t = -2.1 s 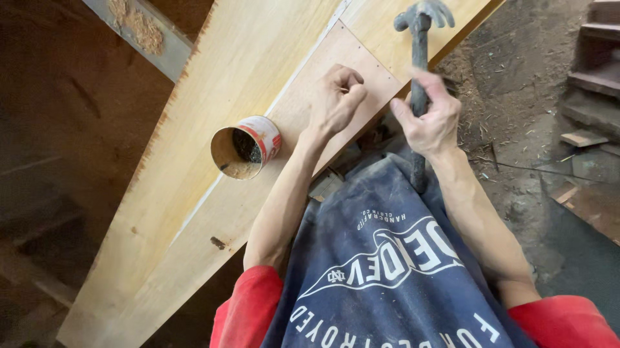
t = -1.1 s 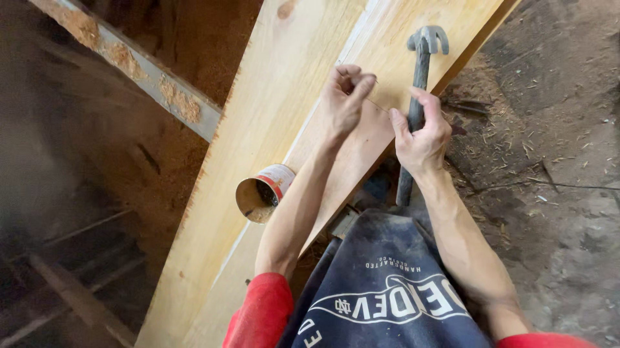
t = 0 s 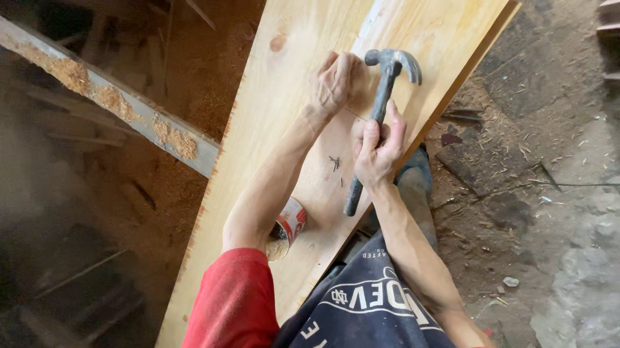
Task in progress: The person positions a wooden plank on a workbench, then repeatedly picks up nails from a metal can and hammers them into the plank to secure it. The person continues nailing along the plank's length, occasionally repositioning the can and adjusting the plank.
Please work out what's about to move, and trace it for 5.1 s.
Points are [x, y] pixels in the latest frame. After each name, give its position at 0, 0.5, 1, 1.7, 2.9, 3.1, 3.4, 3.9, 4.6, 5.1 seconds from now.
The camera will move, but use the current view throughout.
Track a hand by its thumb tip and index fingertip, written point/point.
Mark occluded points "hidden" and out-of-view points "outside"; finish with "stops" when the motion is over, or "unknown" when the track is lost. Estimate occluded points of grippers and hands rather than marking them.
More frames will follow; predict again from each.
claw hammer: [377, 116] [376, 115] [381, 117] [388, 105] [352, 181] [318, 207] [315, 215] [370, 191] [434, 122] [469, 69]
left hand: [357, 66]/[355, 65] [340, 58]/[339, 44] [333, 57]/[333, 43] [326, 47]/[328, 36] [269, 226]/[261, 216] [281, 220]/[280, 218] [284, 213]/[286, 214] [277, 218]/[276, 216] [368, 39]/[364, 30] [375, 6]/outside
right hand: [367, 122]/[381, 100] [368, 122]/[386, 103] [364, 121]/[382, 107] [365, 116]/[384, 99] [345, 189]/[351, 166] [316, 214]/[317, 191] [311, 223]/[312, 200] [359, 197]/[370, 170] [419, 132]/[438, 97] [450, 82]/[482, 42]

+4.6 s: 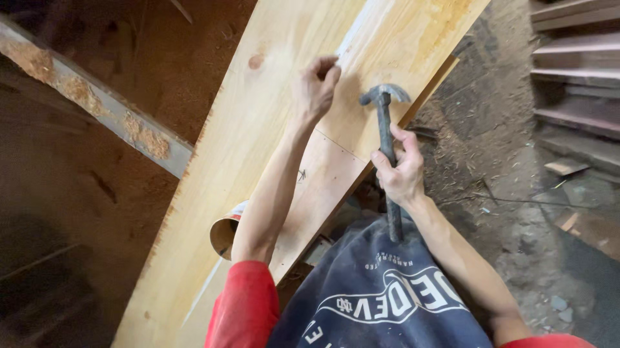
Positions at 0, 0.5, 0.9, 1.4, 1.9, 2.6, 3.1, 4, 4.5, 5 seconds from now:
claw hammer: [387, 147] [415, 106] [409, 105] [398, 93] [376, 80] [364, 76] [361, 84] [391, 102] [374, 164] [367, 189]
left hand: [336, 69]/[333, 60] [344, 39]/[341, 28] [351, 31]/[351, 26] [353, 30]/[355, 24] [358, 32]/[361, 6] [341, 29]/[335, 10] [342, 38]/[336, 17] unknown
right hand: [373, 154]/[391, 126] [401, 115]/[426, 85] [394, 113]/[419, 85] [383, 101]/[408, 75] [372, 85]/[387, 68] [365, 85]/[386, 67] [365, 88]/[382, 73] [383, 101]/[390, 85] [369, 170]/[375, 147] [359, 193]/[366, 169]

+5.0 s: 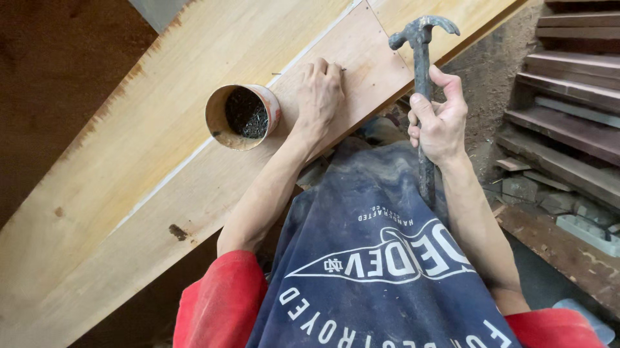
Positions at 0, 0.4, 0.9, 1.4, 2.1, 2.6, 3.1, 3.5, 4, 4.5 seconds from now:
claw hammer: [423, 95] [455, 98] [453, 90] [443, 80] [436, 72] [424, 58] [442, 45] [431, 46] [425, 46] [408, 56]
small nail: hidden hidden [361, 30] hidden hidden hidden [383, 17] hidden hidden hidden
left hand: [338, 77]/[336, 70] [338, 56]/[336, 46] [362, 33]/[363, 17] [370, 14]/[374, 3] [380, 16]/[371, 6] [383, 21]/[384, 12] [380, 19]/[368, 2] [385, 14]/[369, 6] [368, 8]/outside [364, 8]/outside
right hand: [415, 96]/[430, 71] [444, 93]/[467, 68] [441, 88]/[461, 63] [431, 82]/[446, 55] [422, 72]/[441, 44] [419, 59]/[431, 36] [438, 43]/[448, 26] [430, 44]/[437, 23] [430, 46]/[436, 28] [418, 55]/[424, 40]

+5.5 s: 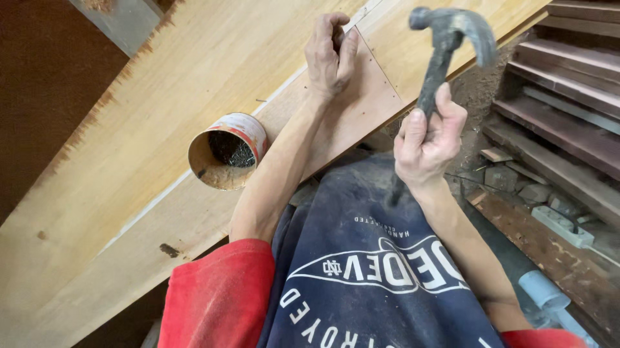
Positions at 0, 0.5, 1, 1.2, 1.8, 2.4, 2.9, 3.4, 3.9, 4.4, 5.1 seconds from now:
claw hammer: [429, 92] [448, 131] [441, 150] [447, 152] [443, 145] [436, 81] [434, 61] [433, 40] [412, 42] [378, 38] [374, 37]
left hand: [353, 32]/[346, 21] [335, 104]/[326, 87] [331, 100]/[331, 91] [353, 101]/[356, 83] [356, 96]/[353, 84] [349, 60]/[342, 53] [347, 58]/[331, 51] [326, 43]/[308, 35] [319, 40]/[301, 30] [318, 39]/[302, 30] [317, 46]/[298, 40]
right hand: [403, 112]/[416, 95] [444, 134]/[463, 111] [436, 153]/[453, 132] [443, 155]/[460, 135] [438, 149]/[454, 126] [427, 90]/[438, 55] [426, 74]/[428, 39] [431, 56]/[428, 21] [410, 58]/[402, 25] [375, 48]/[357, 21] [366, 36]/[351, 13]

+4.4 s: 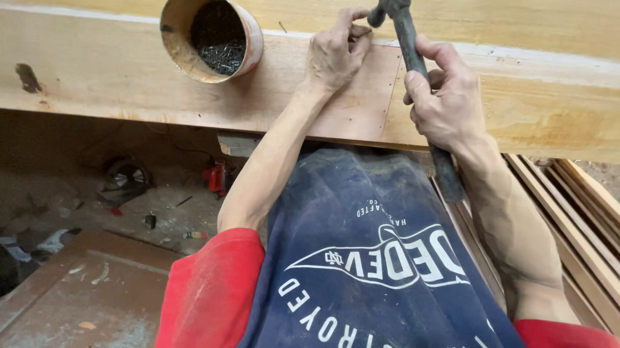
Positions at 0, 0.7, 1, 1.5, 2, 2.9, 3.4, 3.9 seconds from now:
claw hammer: [417, 72] [416, 68] [419, 69] [402, 86] [398, 94] [308, 153] [302, 166] [302, 157]
left hand: [364, 33]/[362, 12] [359, 37]/[352, 15] [343, 32]/[344, 16] [342, 29]/[343, 12] [343, 35]/[343, 20] [292, 77]/[300, 60] [311, 79]/[317, 78] [312, 70]/[322, 63]
right hand: [410, 77]/[413, 45] [414, 61]/[416, 35] [416, 58]/[416, 32] [403, 76]/[403, 55] [392, 105]/[400, 87] [300, 152]/[326, 148] [296, 163]/[321, 164] [294, 153]/[318, 153]

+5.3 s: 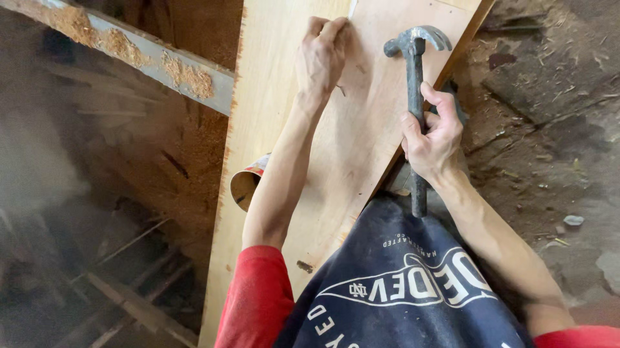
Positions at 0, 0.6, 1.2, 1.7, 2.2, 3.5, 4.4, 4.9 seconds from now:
claw hammer: [416, 106] [414, 105] [416, 86] [384, 71] [397, 65] [392, 60] [424, 84] [417, 116]
left hand: [342, 31]/[343, 21] outside [349, 5]/outside [356, 8]/outside [342, 12]/outside [315, 9]/outside [334, 50]/[333, 37] [353, 80]/[350, 75]
right hand: [404, 118]/[422, 89] [404, 112]/[423, 84] [403, 96]/[426, 69] [375, 81]/[396, 54] [375, 79]/[399, 52] [360, 78]/[379, 54] [413, 95]/[436, 64] [407, 127]/[427, 100]

